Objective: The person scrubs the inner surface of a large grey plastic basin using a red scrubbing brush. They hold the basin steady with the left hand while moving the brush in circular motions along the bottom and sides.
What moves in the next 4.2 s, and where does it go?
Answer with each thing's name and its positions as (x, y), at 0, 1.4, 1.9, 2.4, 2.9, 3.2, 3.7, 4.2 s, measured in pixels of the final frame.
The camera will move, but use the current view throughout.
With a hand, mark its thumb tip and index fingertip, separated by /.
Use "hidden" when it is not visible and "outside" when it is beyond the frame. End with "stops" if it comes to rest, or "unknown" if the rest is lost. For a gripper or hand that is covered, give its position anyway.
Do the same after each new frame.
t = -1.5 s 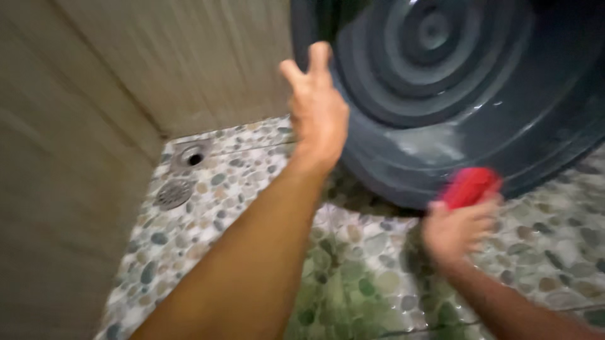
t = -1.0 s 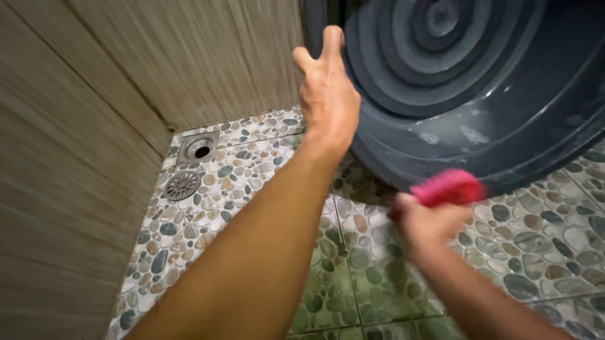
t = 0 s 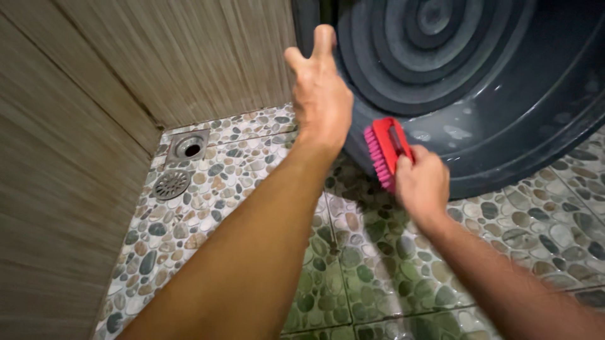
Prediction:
red scrubbing brush: (389, 153) (372, 150) (401, 156) (433, 163) (422, 180) (462, 195) (400, 182) (456, 156)
large grey plastic basin: (449, 61) (439, 65) (442, 59) (442, 66) (456, 68) (457, 68) (462, 65) (442, 63)
left hand: (326, 79)/(327, 38) (309, 58)/(311, 24) (304, 59)/(305, 25) (306, 51)/(309, 15) (314, 56)/(315, 5) (318, 53)/(316, 3) (321, 47)/outside (317, 44)/outside
right hand: (408, 165)/(408, 161) (376, 154)/(381, 127) (400, 164)/(404, 133) (431, 179)/(435, 145) (430, 197)/(435, 158) (465, 213)/(472, 190) (409, 198)/(419, 165) (460, 172)/(463, 141)

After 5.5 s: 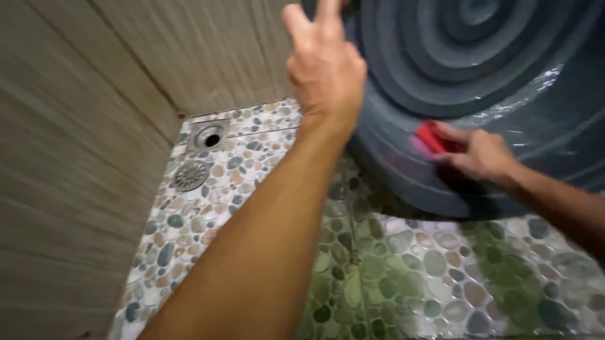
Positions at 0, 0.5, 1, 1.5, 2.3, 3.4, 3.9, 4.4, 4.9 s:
red scrubbing brush: (434, 141) (474, 144) (495, 146) (478, 131) (417, 138) (382, 119) (392, 129) (399, 132) (483, 132)
large grey plastic basin: (477, 61) (477, 54) (485, 64) (466, 53) (500, 49) (463, 55) (470, 64) (471, 52) (467, 58)
left hand: (348, 41)/outside (334, 45)/outside (345, 52)/outside (316, 53)/(312, 4) outside (331, 50)/(277, 20) (332, 52)/(282, 24) (327, 49)/(280, 20) (331, 53)/(285, 26)
right hand: (440, 159)/(442, 134) (460, 152)/(472, 136) (487, 163)/(493, 129) (474, 150)/(476, 113) (416, 152)/(425, 119) (384, 128)/(395, 102) (389, 135)/(400, 107) (396, 141)/(407, 109) (477, 149)/(500, 144)

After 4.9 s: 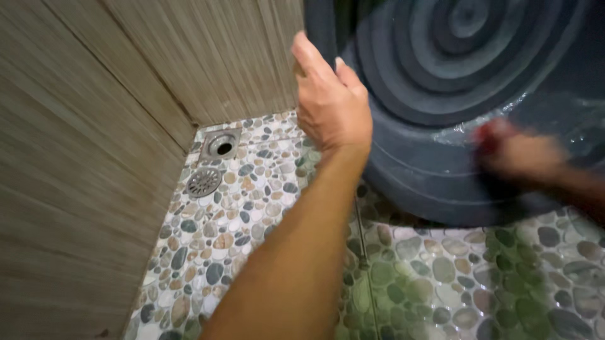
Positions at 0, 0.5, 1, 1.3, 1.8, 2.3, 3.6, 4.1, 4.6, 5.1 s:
red scrubbing brush: (491, 140) (468, 150) (438, 152) (406, 140) (389, 134) (388, 123) (393, 129) (414, 142) (421, 143) (455, 154)
large grey plastic basin: (471, 68) (478, 68) (474, 70) (478, 62) (481, 59) (483, 65) (470, 72) (485, 71) (481, 59) (478, 64)
left hand: (341, 63)/(299, 38) (340, 59)/(296, 31) (343, 61)/(301, 35) (338, 59)/(296, 35) (337, 57)/(293, 33) (344, 58)/(303, 35) (342, 62)/(300, 39) (347, 70)/(307, 49) (339, 60)/(299, 37) (339, 52)/(296, 29)
right hand: (484, 156)/(508, 151) (461, 166)/(471, 129) (437, 164)/(442, 138) (408, 149)/(416, 114) (391, 143)/(400, 111) (383, 132)/(395, 102) (385, 131)/(395, 105) (408, 149)/(423, 117) (412, 153)/(425, 118) (447, 167)/(451, 121)

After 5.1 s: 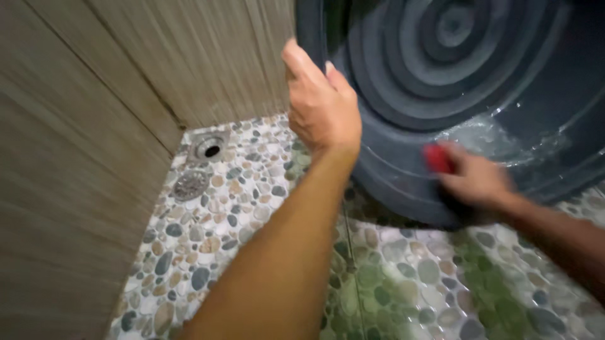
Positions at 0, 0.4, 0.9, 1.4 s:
red scrubbing brush: (440, 161) (470, 181) (457, 185) (480, 173)
large grey plastic basin: (461, 74) (463, 77) (477, 83) (471, 79)
left hand: (329, 59)/(287, 34) (328, 62)/(291, 40) (339, 66)/(302, 44) (334, 57)/(295, 33)
right hand: (432, 174)/(435, 129) (468, 201)/(469, 161) (462, 202)/(462, 162) (482, 197)/(491, 169)

